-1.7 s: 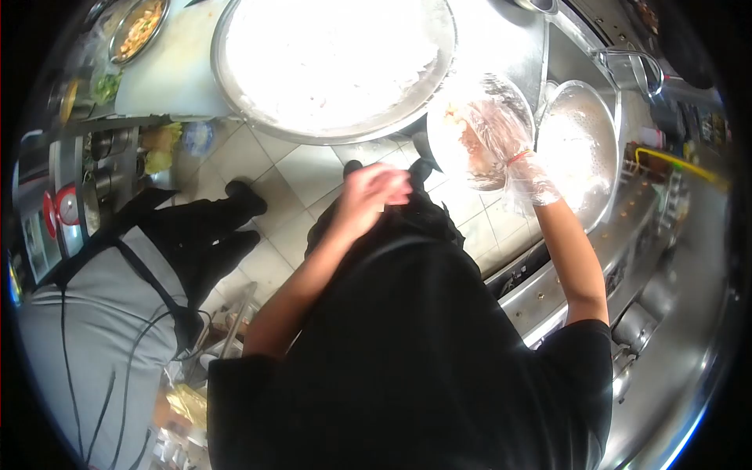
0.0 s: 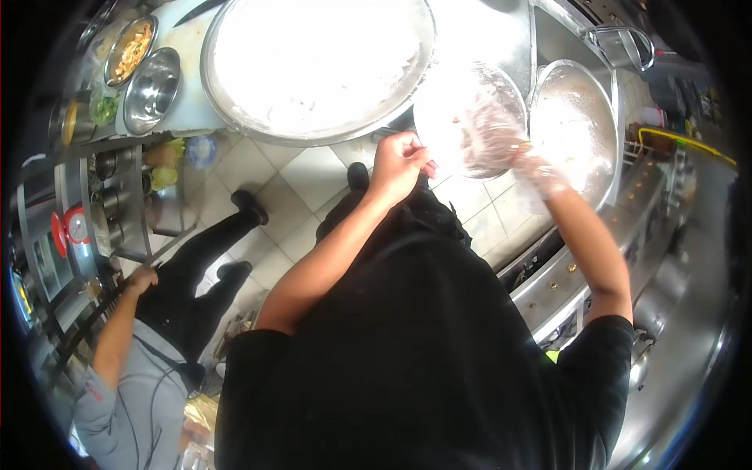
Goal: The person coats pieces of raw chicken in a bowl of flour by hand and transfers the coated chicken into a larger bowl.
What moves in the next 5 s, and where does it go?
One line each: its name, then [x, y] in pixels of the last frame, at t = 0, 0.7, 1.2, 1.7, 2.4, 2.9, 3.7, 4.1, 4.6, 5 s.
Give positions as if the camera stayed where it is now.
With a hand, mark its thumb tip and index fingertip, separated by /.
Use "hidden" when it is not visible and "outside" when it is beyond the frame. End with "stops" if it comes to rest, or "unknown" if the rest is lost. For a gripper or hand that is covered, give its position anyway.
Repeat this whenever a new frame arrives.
handful of chicken pieces: [475, 129] [466, 125] [462, 119] [453, 118] [498, 76] hidden hidden hidden hidden hidden
left hand: [430, 149]/[430, 154] [431, 148]/[429, 154] [432, 147]/[429, 154] [433, 152]/[433, 155] [434, 146]/[426, 154] [433, 146]/[426, 155] [432, 142]/[430, 150] [432, 142]/[429, 150] [463, 197]/[467, 203] [554, 188]/[547, 187]
right hand: [464, 131]/[457, 109] [447, 127]/[442, 100] [477, 126]/[474, 84] [434, 130]/[427, 105] [493, 76]/[494, 59] [490, 63]/[473, 38] [456, 151]/[456, 142] [494, 76]/[488, 61] [591, 81]/[584, 61] [576, 154]/[583, 128]

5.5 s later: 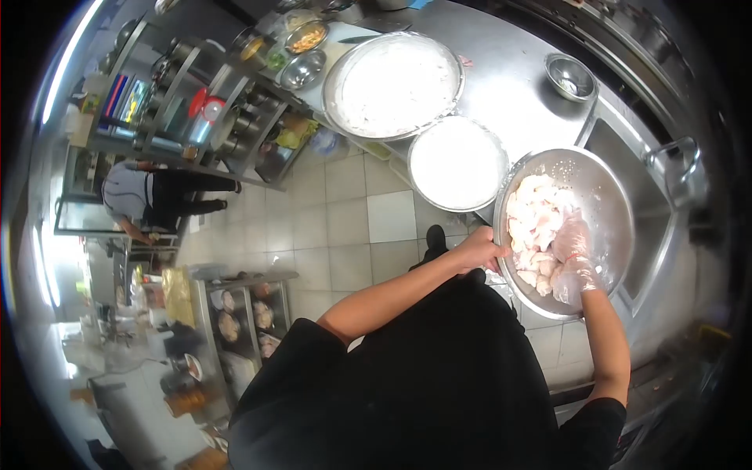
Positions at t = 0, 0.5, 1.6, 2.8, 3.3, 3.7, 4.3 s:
handful of chicken pieces: [557, 235] [581, 247] [454, 184] [462, 163] stops
left hand: [508, 250]/[512, 248] [471, 246]/[473, 248] [414, 165]/[409, 161] [417, 166]/[416, 162] stops
right hand: [560, 236]/[569, 212] [588, 237]/[588, 232] [437, 186]/[446, 179] [451, 173]/[459, 149] [465, 174]/[468, 153] [452, 161]/[458, 144] [458, 163]/[464, 149]

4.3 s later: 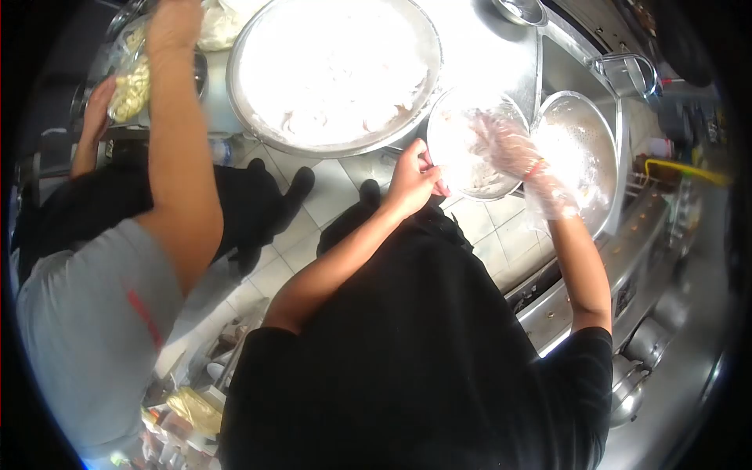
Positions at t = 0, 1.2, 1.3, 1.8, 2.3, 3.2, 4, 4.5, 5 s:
handful of chicken pieces: [484, 139] [469, 143] [469, 135] [373, 51] hidden hidden hidden hidden hidden
handful of chicken pieces: hidden hidden hidden hidden [575, 168] [594, 178] [470, 124] [466, 142] [474, 147]
left hand: [441, 166]/[437, 161] [441, 168]/[431, 164] [441, 167]/[431, 163] [446, 168]/[438, 165] [517, 233]/[518, 232] [496, 220]/[494, 215] [416, 185]/[419, 184] [442, 169]/[438, 175] [440, 168]/[439, 173]
right hand: [478, 143]/[475, 123] [458, 146]/[457, 132] [470, 142]/[467, 128] [455, 44]/[440, 22] [579, 173]/[584, 147] [590, 170]/[582, 152] [474, 132]/[468, 112] [482, 156]/[476, 149] [449, 164]/[442, 147]

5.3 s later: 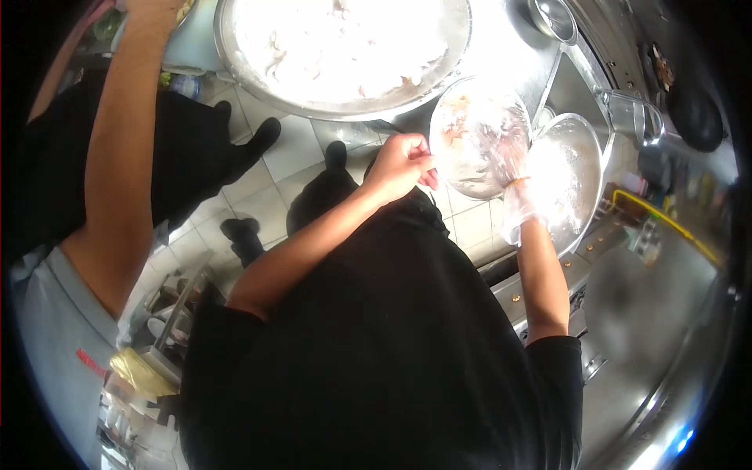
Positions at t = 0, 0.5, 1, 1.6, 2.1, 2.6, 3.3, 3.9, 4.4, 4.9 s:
handful of chicken pieces: [474, 129] [470, 145] [467, 143] [473, 141] [468, 132] [484, 134] [488, 127] [492, 135] [475, 140] [470, 145]
right hand: [465, 141]/[467, 120] [453, 143]/[461, 126] [451, 140]/[462, 108] [451, 143]/[449, 116] [465, 147]/[473, 126] [486, 134]/[487, 115] [481, 133]/[484, 108] [484, 145]/[485, 116] [468, 148]/[465, 134] [448, 146]/[457, 115]

